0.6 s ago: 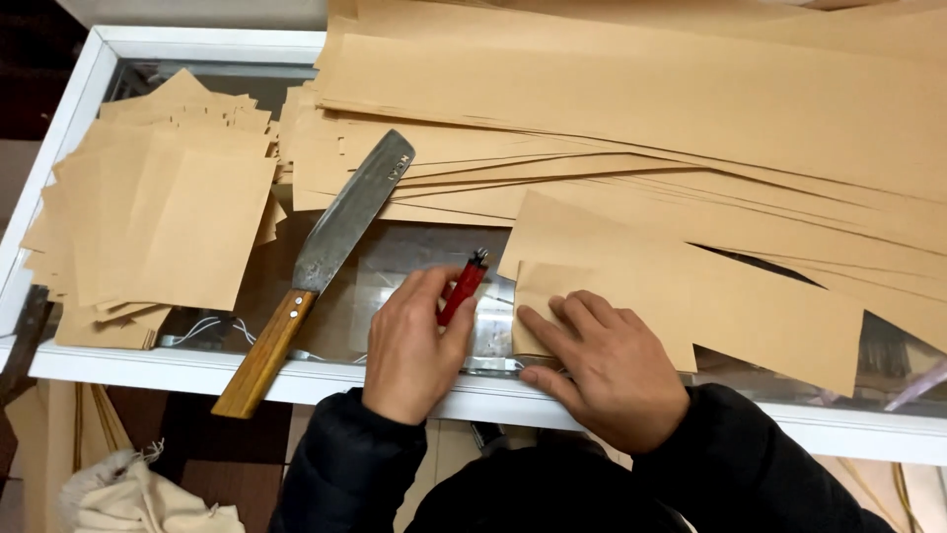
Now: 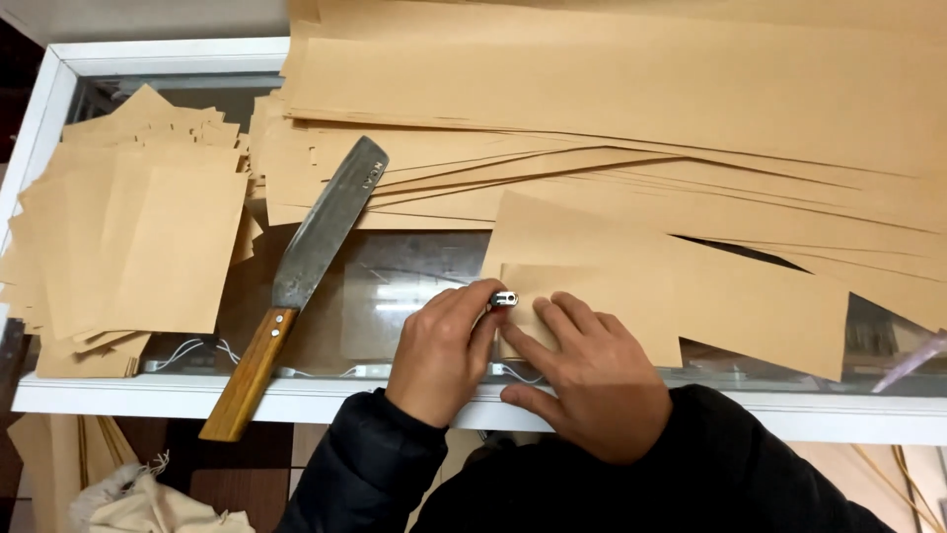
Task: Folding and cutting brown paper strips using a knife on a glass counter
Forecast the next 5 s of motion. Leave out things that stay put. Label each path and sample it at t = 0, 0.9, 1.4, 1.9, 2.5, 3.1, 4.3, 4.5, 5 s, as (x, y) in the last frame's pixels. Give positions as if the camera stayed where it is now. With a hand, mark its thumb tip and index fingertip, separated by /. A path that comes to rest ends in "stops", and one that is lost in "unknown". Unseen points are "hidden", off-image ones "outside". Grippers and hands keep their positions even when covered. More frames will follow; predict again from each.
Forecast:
red lighter: (500, 301) (499, 276) (494, 366) (495, 282) (503, 339) (438, 346) (430, 344) stops
folded brown paper piece: (590, 314) (590, 317) (589, 320) (588, 316) (589, 319) (595, 311) (541, 509) (510, 512) (512, 422)
left hand: (502, 310)/(502, 291) (500, 292)/(498, 277) (490, 381)/(498, 351) (496, 307)/(494, 283) (493, 354)/(499, 333) (443, 360)/(390, 301) (457, 500)/(466, 495) (419, 503)/(430, 500) (288, 372)/(238, 329)
right hand: (499, 393)/(511, 328) (511, 362)/(525, 309) (544, 349)/(522, 317) (550, 349)/(525, 315) (544, 344)/(525, 308) (588, 334)/(607, 252) (561, 523)/(545, 503) (529, 523)/(520, 506) (521, 442)/(514, 438)

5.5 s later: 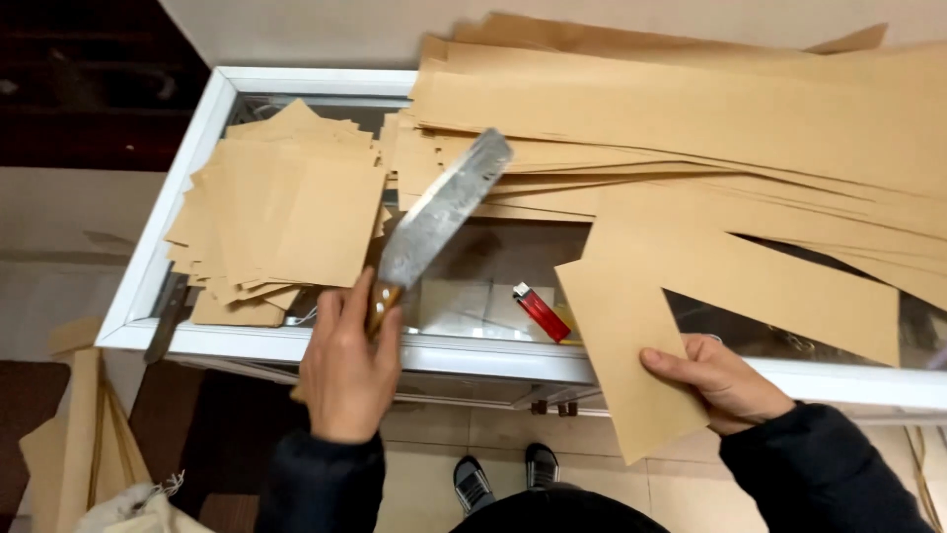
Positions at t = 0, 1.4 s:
wooden-handled knife: (400, 266) (473, 345)
folded brown paper piece: (632, 355) (591, 333)
left hand: (397, 313)/(365, 269) (467, 384)/(435, 348)
right hand: (648, 359)/(633, 374) (607, 346)/(597, 353)

